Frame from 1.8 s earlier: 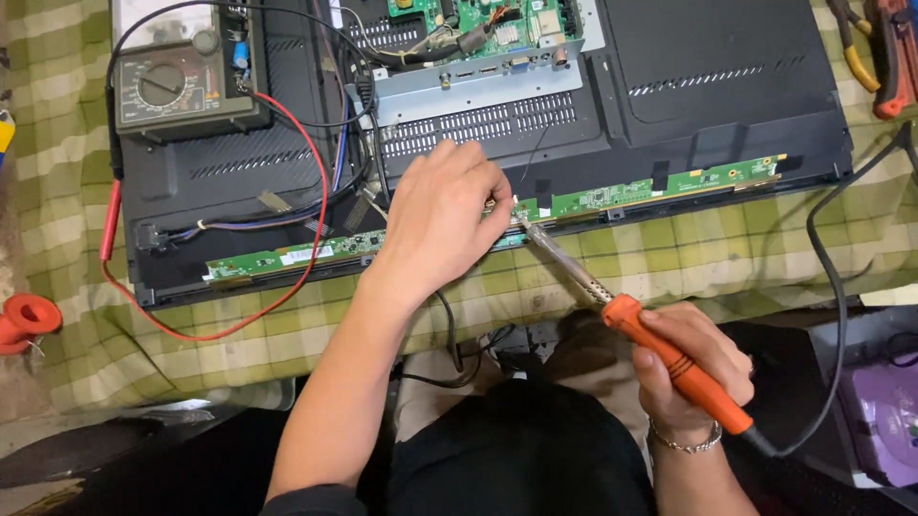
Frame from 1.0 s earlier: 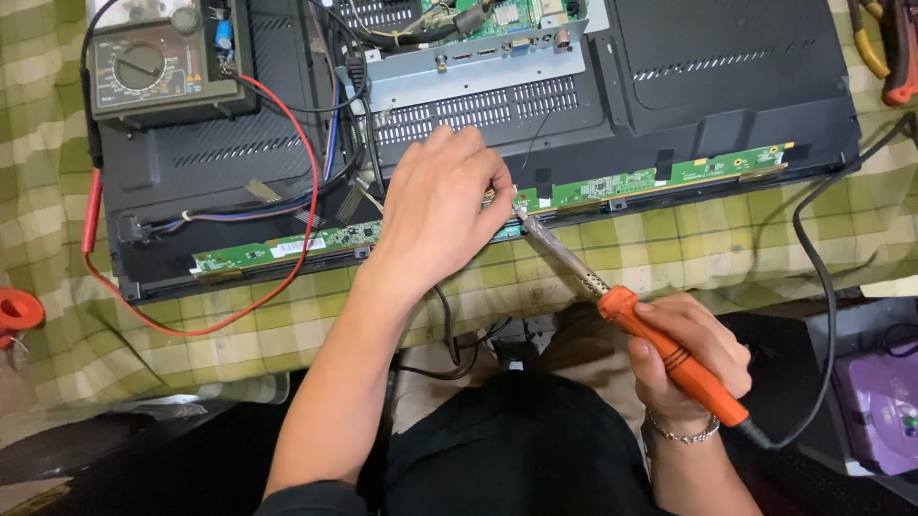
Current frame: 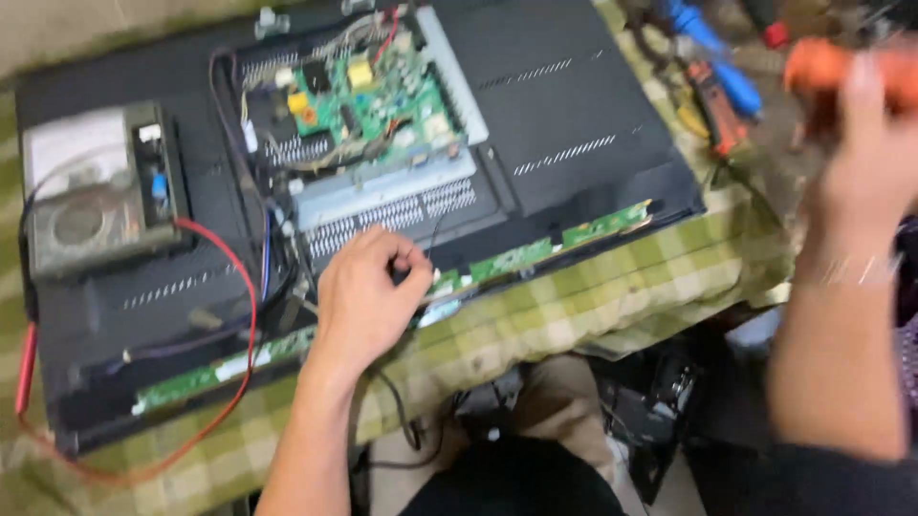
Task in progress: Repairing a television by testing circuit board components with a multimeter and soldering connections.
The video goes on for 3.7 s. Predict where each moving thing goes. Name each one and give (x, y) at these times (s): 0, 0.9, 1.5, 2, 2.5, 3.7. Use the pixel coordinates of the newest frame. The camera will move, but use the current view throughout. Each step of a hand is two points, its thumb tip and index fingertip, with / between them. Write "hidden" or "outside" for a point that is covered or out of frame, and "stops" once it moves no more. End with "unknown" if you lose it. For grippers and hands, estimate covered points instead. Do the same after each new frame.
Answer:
orange-handled soldering iron: (821, 66) outside outside hidden hidden hidden
black power cord: (399, 404) (399, 404) (399, 404) (398, 394) (405, 378) (416, 394)
left hand: (416, 266)/(411, 276) (417, 258)/(421, 271) (486, 251)/(484, 261) (368, 484)/(364, 491) (417, 481)/(398, 477) outside
right hand: (847, 56)/(818, 74) (651, 34)/(651, 25) (549, 202)/(546, 202) (622, 284)/(617, 292) (441, 442)/(432, 421) (743, 332)/(719, 344)

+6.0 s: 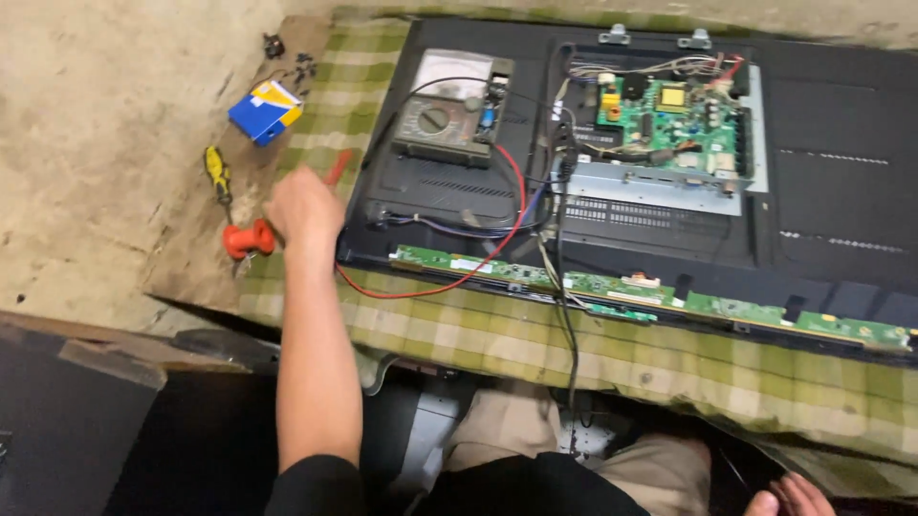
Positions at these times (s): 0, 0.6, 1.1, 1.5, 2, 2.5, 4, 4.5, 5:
red multimeter probe: (336, 171) (305, 151) (576, 475) (407, 296) (460, 297) (501, 307) (378, 289) stops
black multimeter probe: hidden hidden (578, 425) (834, 381) (749, 351) (770, 215) hidden hidden (762, 202)
left hand: (324, 191)/(306, 180) (317, 161)/(310, 151) (563, 435)/(557, 429) (402, 345)/(407, 317) (466, 305)/(476, 284) (518, 309)/(515, 295) (377, 290)/(381, 276) (382, 287)/(384, 275) (386, 288)/(387, 275)
right hand: (766, 496)/(779, 479) (764, 495)/(795, 484) (621, 448)/(582, 403) (820, 357)/(821, 358) (747, 344)/(739, 330) (796, 215)/(786, 213) unknown

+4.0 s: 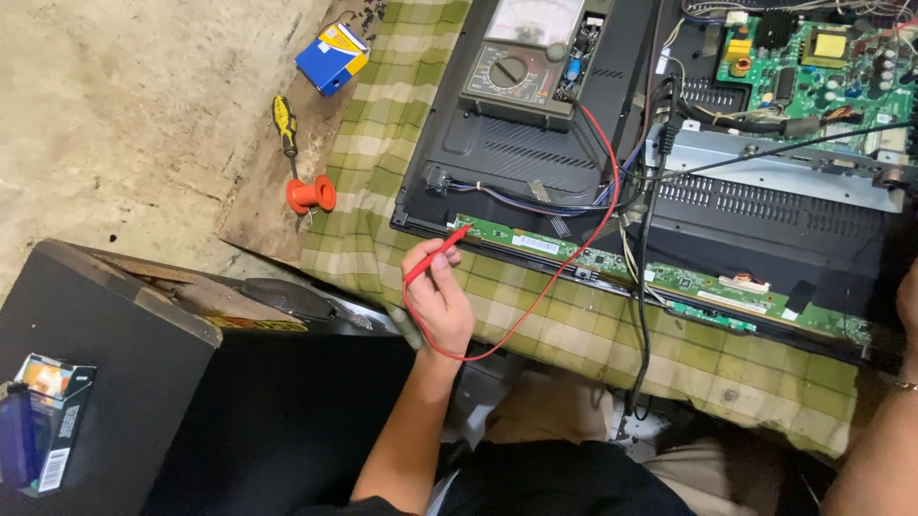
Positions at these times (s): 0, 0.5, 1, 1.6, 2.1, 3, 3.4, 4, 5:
red multimeter probe: (435, 254) (436, 251) (440, 251) (426, 76) (472, 69) (449, 138) (454, 142) stops
grey analog multimeter: (531, 54) (531, 54) (531, 54) (531, 54) (553, 29) (562, 10) stops
left hand: (432, 256)/(438, 241) (438, 253)/(441, 241) (442, 255)/(444, 241) (431, 94)/(437, 97) (503, 79)/(469, 84) (460, 119)/(462, 129) (463, 119)/(465, 119) (464, 115)/(461, 109) (477, 112)/(467, 117)

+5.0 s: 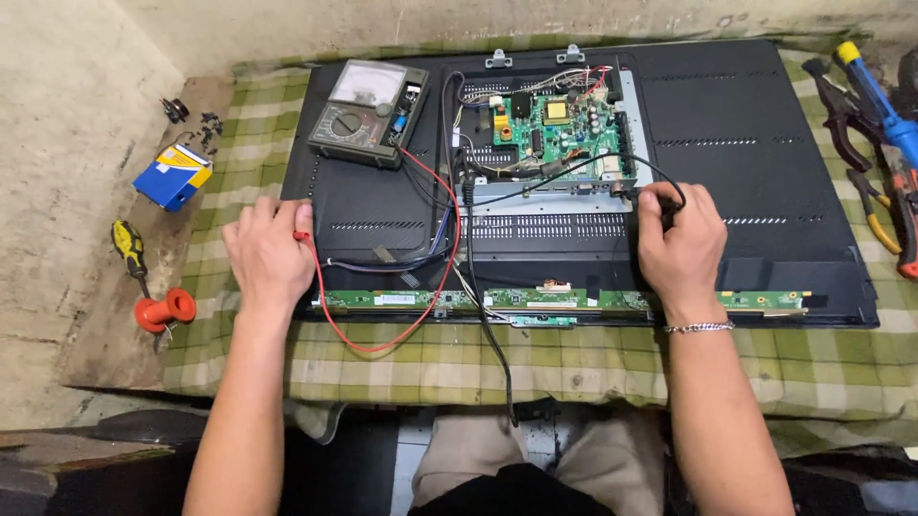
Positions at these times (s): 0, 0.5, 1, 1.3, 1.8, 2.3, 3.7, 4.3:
red multimeter probe: (300, 235) (301, 235) (302, 234) (300, 236) (256, 336) (311, 354) (267, 270) (315, 231)
left hand: (307, 205)/(302, 210) (305, 206)/(306, 206) (302, 210)/(303, 208) (301, 210)/(300, 212) (244, 322)/(259, 286) (326, 329)/(320, 318) (259, 248)/(266, 222) (299, 234)/(303, 217)

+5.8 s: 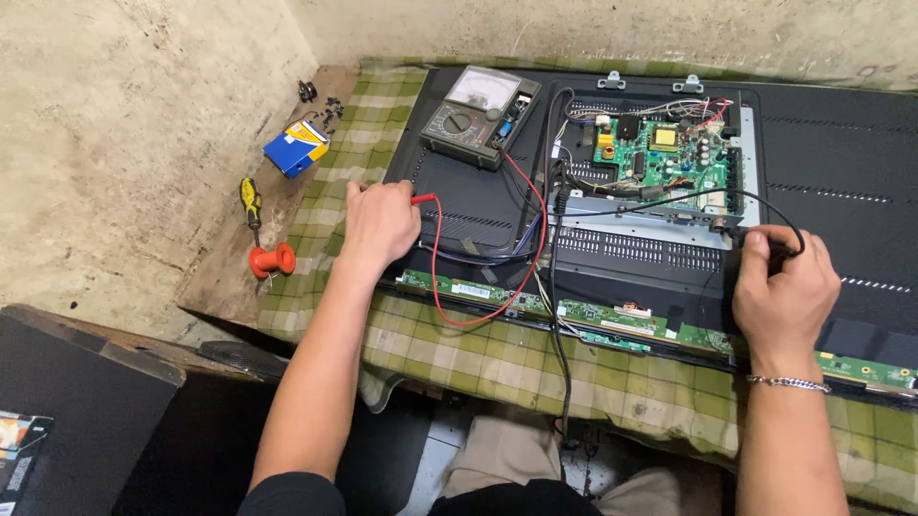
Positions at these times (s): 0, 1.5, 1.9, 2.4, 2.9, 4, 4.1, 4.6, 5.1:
red multimeter probe: (420, 199) (424, 203) (426, 203) (421, 195) (356, 248) (387, 311) stops
left hand: (406, 202)/(407, 210) (411, 203)/(408, 212) (413, 203)/(409, 212) (407, 201)/(407, 208) (356, 229)/(368, 208) (395, 290)/(398, 290) stops

